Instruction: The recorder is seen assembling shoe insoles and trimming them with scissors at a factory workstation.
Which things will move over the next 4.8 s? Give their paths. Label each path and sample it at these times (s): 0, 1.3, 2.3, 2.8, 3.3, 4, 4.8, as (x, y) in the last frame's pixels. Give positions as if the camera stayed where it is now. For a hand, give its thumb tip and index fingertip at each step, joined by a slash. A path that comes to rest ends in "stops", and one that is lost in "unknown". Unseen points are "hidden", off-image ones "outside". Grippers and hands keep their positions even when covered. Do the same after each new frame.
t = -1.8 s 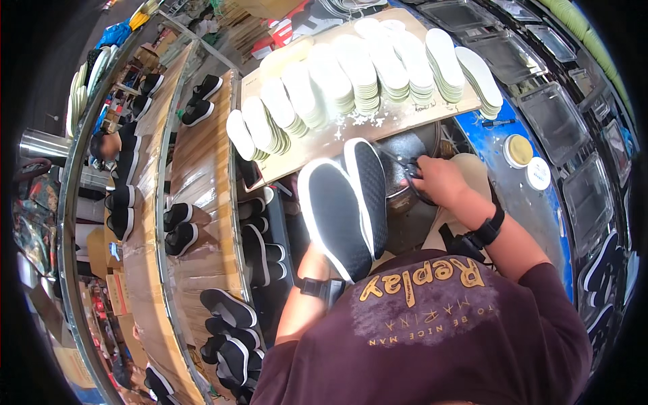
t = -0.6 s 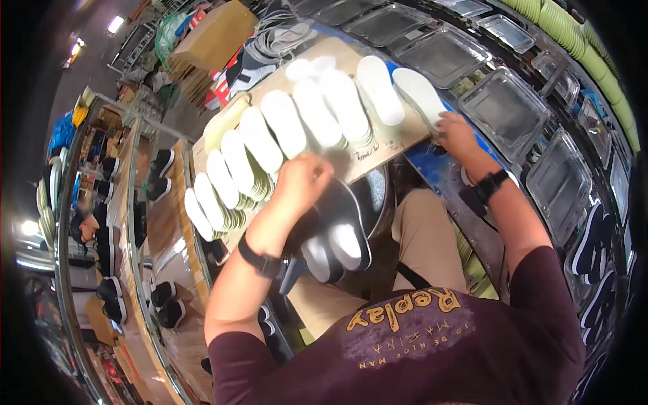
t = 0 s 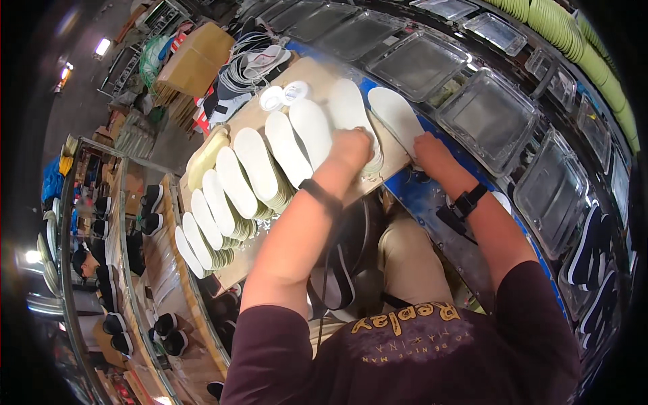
pair of black slip-on shoes: (339, 263) (339, 263) (300, 283) (231, 332) (144, 286) stops
pair of black slip-on shoes: hidden hidden (567, 294) (567, 294) (567, 294) (581, 243) (483, 318)
white and green insole: (349, 111) (288, 333) (304, 287) hidden hidden hidden hidden
white and green insole: (396, 118) (316, 321) (326, 277) hidden hidden hidden hidden
left hand: (371, 155)/(363, 147) (319, 347)/(316, 345) (323, 279)/(320, 284) (263, 318)/(261, 322) (148, 274)/(144, 270) (317, 303)/(317, 287) (323, 298)/(322, 289)
right hand: (422, 158)/(422, 153) (350, 344)/(342, 339) (340, 291)/(349, 288) (408, 263)/(408, 260) (402, 290)/(403, 287) (562, 241)/(574, 226) (494, 253)/(514, 247)

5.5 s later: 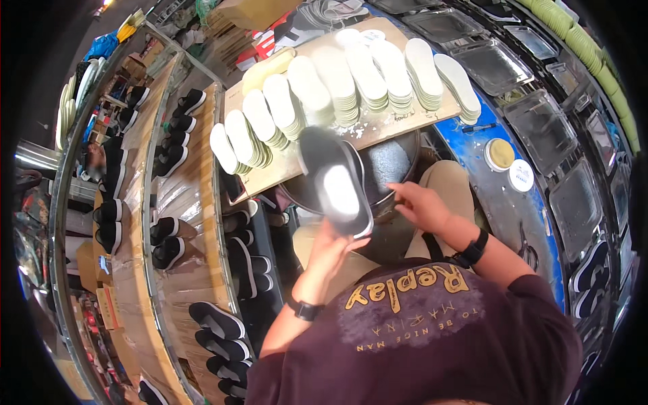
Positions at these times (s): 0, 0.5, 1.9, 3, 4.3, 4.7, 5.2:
black scissors: (526, 250) hidden (390, 185) (515, 252) hidden hidden hidden
pair of black slip-on shoes: (337, 182) (367, 178) (331, 221) (326, 191) (360, 178) stops
white and green insole: (366, 71) (366, 71) (366, 71) (366, 71) (370, 66) (282, 184) (349, 203)
white and green insole: (391, 68) (391, 68) (391, 68) (391, 68) (393, 61) (424, 127) (372, 199)
left hand: (353, 236)/(346, 208) (382, 226)/(386, 222) (333, 214)/(347, 215) (324, 193)/(336, 196) (356, 79)/(354, 76) (233, 209)/(236, 206) (354, 237)/(354, 233)
right hand: (398, 211)/(386, 190) (499, 208)/(497, 201) (382, 197)/(398, 188) (516, 258)/(524, 252) (399, 94)/(398, 93) (470, 126)/(465, 128) (394, 239)/(384, 234)

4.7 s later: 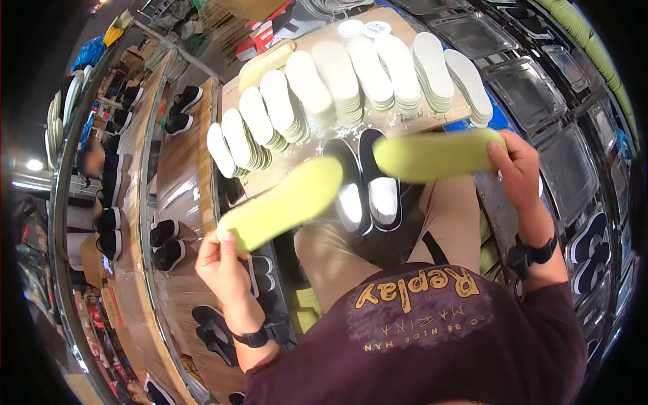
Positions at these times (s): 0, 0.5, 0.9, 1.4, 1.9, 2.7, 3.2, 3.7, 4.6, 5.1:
pair of black slip-on shoes: (364, 184) (364, 184) (364, 184) (364, 184) (365, 181) (167, 157) hidden hidden hidden hidden
pair of black slip-on shoes: (587, 253) (587, 253) (587, 253) (587, 253) (587, 253) (587, 253) (587, 221) (580, 210) (329, 197) (362, 189)
white and green insole: (281, 205) (352, 219) (347, 200) (351, 195) hidden hidden hidden hidden hidden hidden
white and green insole: (439, 155) (377, 227) (377, 207) (384, 200) hidden hidden hidden hidden hidden hidden
left hand: (232, 229)/(235, 226) (357, 252)/(358, 247) (355, 220)/(354, 218) (361, 217)/(361, 218) (370, 190)/(365, 190) (189, 160)/(189, 155) (344, 229)/(351, 215) (350, 229)/(352, 214) (335, 248)/(325, 222) (382, 235)/(388, 230)
right hand: (487, 146)/(481, 146) (398, 257)/(388, 251) (386, 236)/(387, 232) (393, 227)/(389, 218) (389, 206)/(388, 204) (462, 212)/(464, 212) (564, 225)/(573, 216) (568, 206)/(578, 208) (391, 235)/(376, 212) (500, 225)/(500, 218)

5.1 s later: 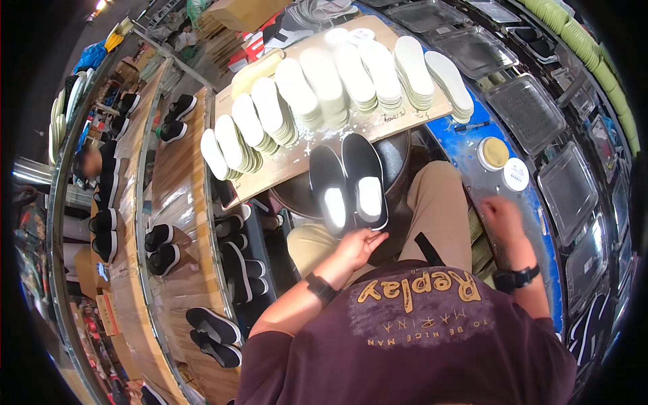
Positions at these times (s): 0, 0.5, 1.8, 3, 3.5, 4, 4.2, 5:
black scissors: (522, 256) (519, 256) (392, 184) hidden hidden hidden hidden hidden
pair of black slip-on shoes: (349, 184) (352, 183) (314, 221) (356, 184) stops
white and green insole: (354, 72) (354, 72) (354, 72) (354, 72) (354, 61) (280, 204) (309, 216) (342, 193)
white and green insole: (381, 69) (381, 69) (381, 69) (381, 69) (380, 66) (424, 160) (403, 186) (382, 202)
left hand: (371, 228)/(377, 224) (357, 186)/(347, 196) (315, 224)/(327, 224) (361, 110)/(360, 103) (354, 78)/(355, 76) (233, 226)/(234, 218) (289, 236)/(289, 236) (351, 217)/(351, 217)
right hand: (488, 212)/(488, 206) (519, 266)/(530, 249) (391, 195)/(411, 188) (394, 101)/(397, 93) (392, 98)/(391, 97) (465, 139)/(460, 138) (438, 177)/(434, 172) (401, 211)/(396, 195)

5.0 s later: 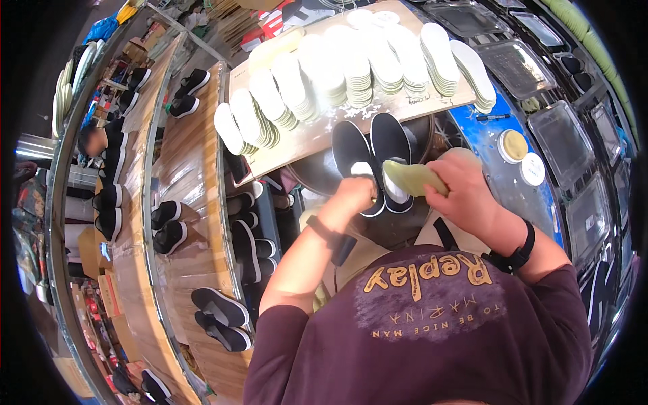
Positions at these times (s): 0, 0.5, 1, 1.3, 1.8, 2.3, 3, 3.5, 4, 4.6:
pair of black slip-on shoes: (373, 164) (373, 164) (377, 160) (368, 170) (212, 153) (167, 135) hidden hidden hidden hidden
pair of black slip-on shoes: (592, 307) (592, 307) (592, 307) (592, 307) (592, 307) (592, 307) (592, 307) (592, 307) (592, 307) (596, 243)
pair of black slip-on shoes: (222, 319) (222, 319) (222, 319) (222, 319) (222, 319) (222, 319) (222, 319) (213, 337) hidden hidden
white and green insole: (413, 179) (395, 185) (402, 171) hidden hidden hidden hidden hidden hidden hidden
left hand: (370, 197)/(369, 197) (373, 186)/(371, 187) (392, 173)/(376, 185) (368, 181)/(361, 182) (205, 161)/(203, 164) (247, 156)/(245, 152) (260, 329)/(226, 333) (212, 337)/(207, 342) (194, 307)/(188, 310) (355, 193)/(357, 186)
right hand: (430, 190)/(427, 174) (403, 219)/(402, 215) (403, 198)/(408, 196) (425, 171)/(421, 167) (471, 198)/(470, 198) (457, 173)/(457, 171) (304, 264)/(297, 262) (394, 208)/(390, 205) (455, 190)/(456, 188) (610, 244)/(616, 250)

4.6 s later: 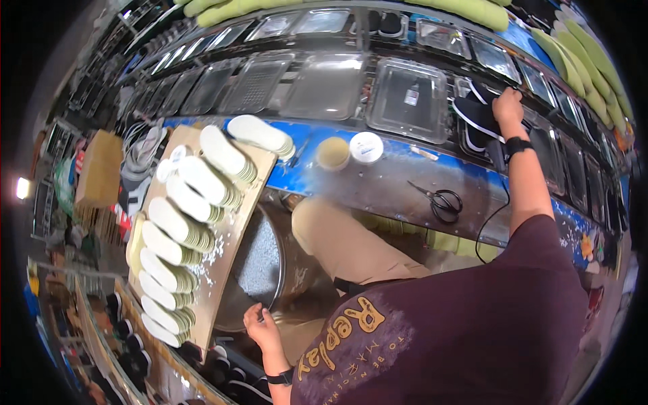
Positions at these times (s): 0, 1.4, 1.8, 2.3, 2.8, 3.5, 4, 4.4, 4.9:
black scissors: (439, 200) hidden (434, 194) (390, 198) (286, 286) (287, 284) (293, 283) (296, 292) (298, 282)
pair of black slip-on shoes: (482, 119) (247, 287) (239, 290) (234, 322) (243, 335) (258, 341) (244, 344) (230, 341) (239, 318)
left hand: (264, 312)/(260, 307) (256, 317)/(251, 316) (250, 278)/(255, 291) (240, 324)/(240, 321) (248, 348)/(244, 347) (260, 353)/(256, 349) (252, 347)/(252, 342) (237, 340)/(241, 330) (251, 320)/(255, 318)
right hand: (496, 99)/(506, 93) (283, 247)/(280, 248) (442, 205)/(440, 181) (402, 204)/(394, 192) (298, 301)/(294, 275) (295, 299)/(296, 275) (303, 296)/(307, 273) (307, 304)/(305, 280) (310, 293)/(312, 271)

